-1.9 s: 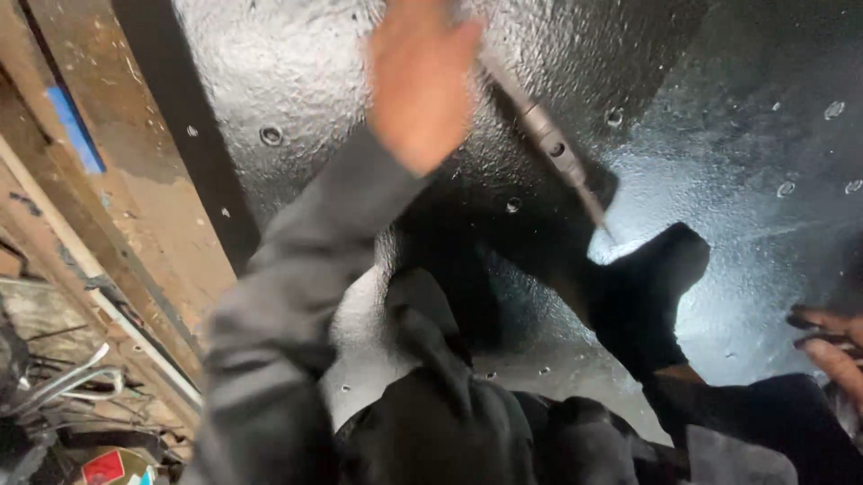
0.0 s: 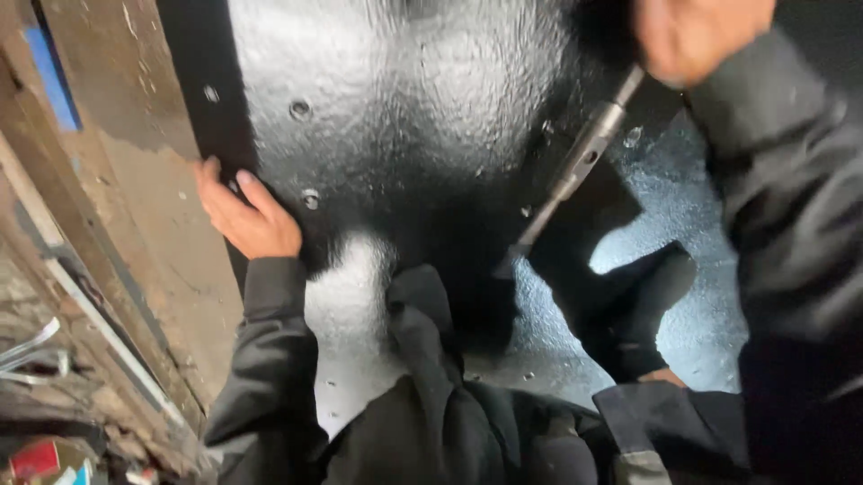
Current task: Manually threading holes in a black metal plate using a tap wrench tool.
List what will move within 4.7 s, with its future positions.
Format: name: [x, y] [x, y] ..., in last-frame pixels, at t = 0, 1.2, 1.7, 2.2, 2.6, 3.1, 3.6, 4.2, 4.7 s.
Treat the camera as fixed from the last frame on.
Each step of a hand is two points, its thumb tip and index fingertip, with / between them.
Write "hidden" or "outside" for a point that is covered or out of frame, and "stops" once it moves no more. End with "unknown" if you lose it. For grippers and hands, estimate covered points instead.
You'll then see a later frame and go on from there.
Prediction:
steel tap wrench with tap: [588, 154] [596, 142] [582, 128] [580, 110] [578, 96] [595, 128] [618, 143] [604, 133] [606, 141]
left hand: [239, 171]/[209, 154] [234, 166]/[199, 146] [225, 165]/[192, 146] [215, 160]/[181, 140] [211, 157]/[177, 138] [225, 150]/[193, 129] [233, 161]/[200, 142] [237, 168]/[204, 147] [241, 172]/[207, 151]
right hand: [654, 8]/[663, 15] [454, 116]/[439, 157] [541, 210]/[549, 233] unknown

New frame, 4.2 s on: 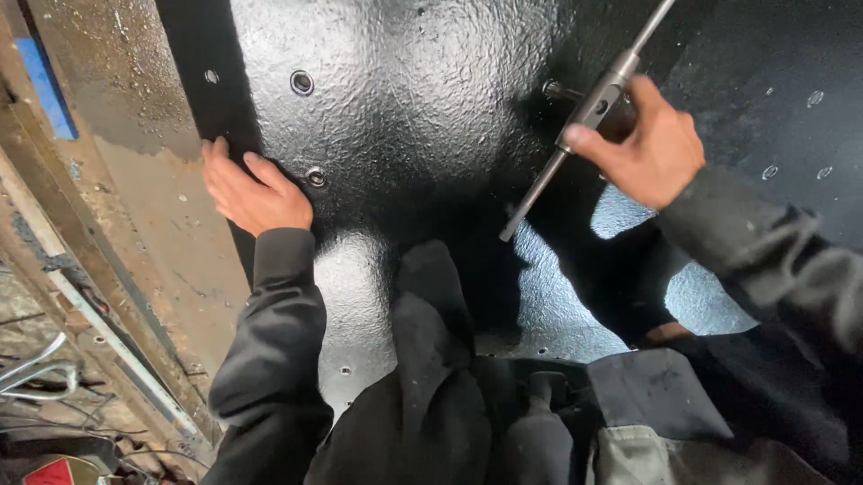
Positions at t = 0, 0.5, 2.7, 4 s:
steel tap wrench with tap: [601, 104] [603, 110] [839, 268] [569, 183]
left hand: [252, 155]/[221, 137] [255, 160]/[224, 141] [521, 284]/[544, 254] [410, 237]/[405, 197]
right hand: [580, 131]/[614, 112] [607, 175]/[594, 174] [763, 267]/[793, 254] [535, 202]/[541, 188]

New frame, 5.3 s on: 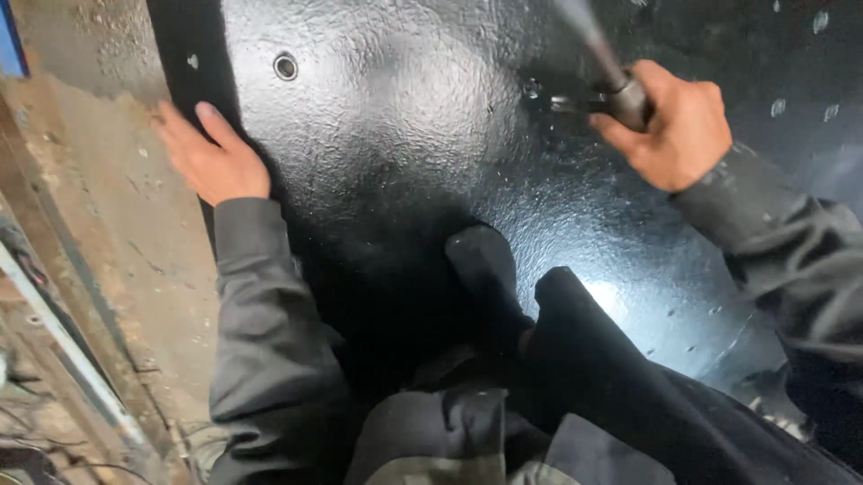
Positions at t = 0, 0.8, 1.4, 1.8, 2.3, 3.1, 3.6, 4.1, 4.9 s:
steel tap wrench with tap: [628, 105] [594, 114] [569, 118] [556, 111] [593, 126] [543, 83] [576, 54] [597, 53] [614, 74]
left hand: [219, 106]/[180, 94] [232, 119]/[204, 105] [228, 114]/[203, 101] [222, 135]/[190, 116] [235, 134]/[200, 119] [217, 141]/[180, 135] [207, 105]/[170, 94] [202, 69]/[169, 55] [212, 69]/[180, 54]
right hand: [600, 122]/[622, 94] [575, 132]/[557, 126] [551, 121]/[564, 113] [553, 116]/[558, 66] [578, 151]/[584, 133] [560, 87]/outside [611, 151]/[612, 151] [459, 177]/[442, 164] [490, 114]/[506, 98]

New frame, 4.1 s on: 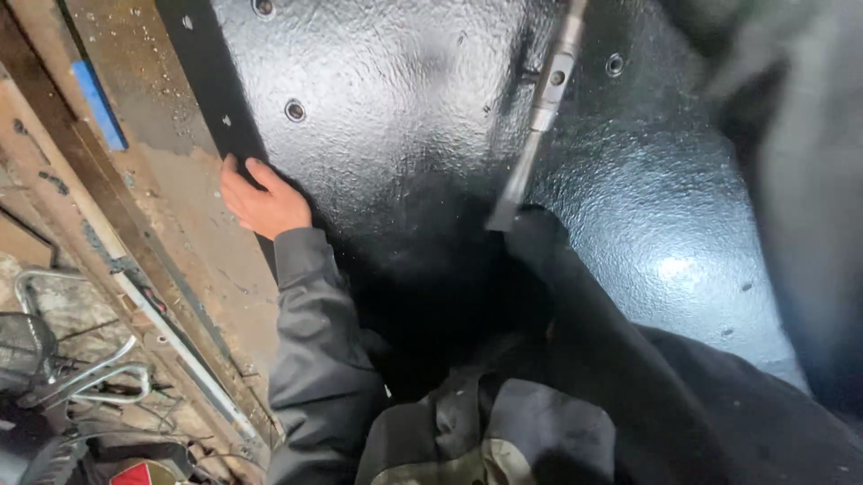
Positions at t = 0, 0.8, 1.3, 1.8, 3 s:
steel tap wrench with tap: [556, 78] [561, 101] [554, 99] [567, 109] [561, 134]
right hand: [456, 207]/[441, 199] [461, 156]/[476, 139] [416, 122]/[401, 149] [647, 60]/[661, 61] [617, 116]/[635, 121]

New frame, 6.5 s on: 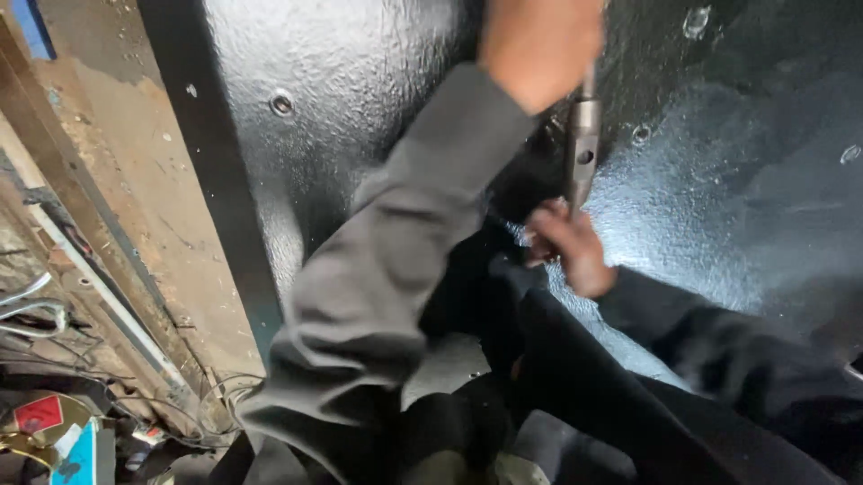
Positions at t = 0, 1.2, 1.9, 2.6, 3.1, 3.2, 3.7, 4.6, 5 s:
steel tap wrench with tap: [583, 155] [611, 147] [595, 119] [598, 126] [589, 108] [593, 117] [602, 127] [611, 132] [619, 124]
left hand: [604, 15]/[594, 22] [505, 257]/[509, 256] [256, 179]/[217, 164] [259, 173]/[228, 160] [261, 176]/[231, 163] [261, 177]/[231, 166] [262, 174]/[234, 162] stops
right hand: [536, 214]/[532, 225] [601, 95]/[615, 99] [570, 49]/[580, 27] [529, 214]/[527, 161] [545, 186]/[585, 139] [526, 185]/[543, 121] [582, 183]/[597, 81] [609, 192]/[575, 186] [616, 146]/[654, 105]

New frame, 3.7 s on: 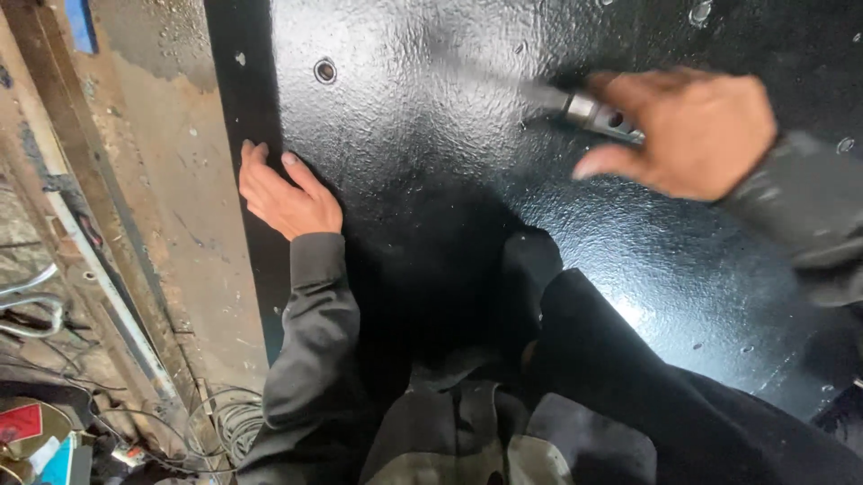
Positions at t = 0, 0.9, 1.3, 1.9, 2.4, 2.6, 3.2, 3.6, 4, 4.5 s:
steel tap wrench with tap: [614, 120] [621, 125] [630, 118] [712, 148] [713, 233] [701, 219] [676, 210] [694, 160] [560, 135] [581, 64]
left hand: [289, 157]/[263, 145] [290, 155]/[264, 142] [293, 156]/[268, 143] [300, 160]/[274, 144] [573, 235]/[586, 216] [596, 232]/[598, 216] [599, 229]/[590, 243] [564, 189]/[561, 198] [386, 84]/[396, 72] [430, 197]/[437, 193]
right hand: [592, 174]/[609, 77] [619, 183]/[586, 176] [626, 138]/[663, 101] [694, 147]/[692, 157] [662, 223]/[691, 227] [652, 216]/[677, 219] [616, 239]/[644, 230] [632, 195]/[665, 172] [544, 171]/[569, 140] [560, 108]/[571, 76]

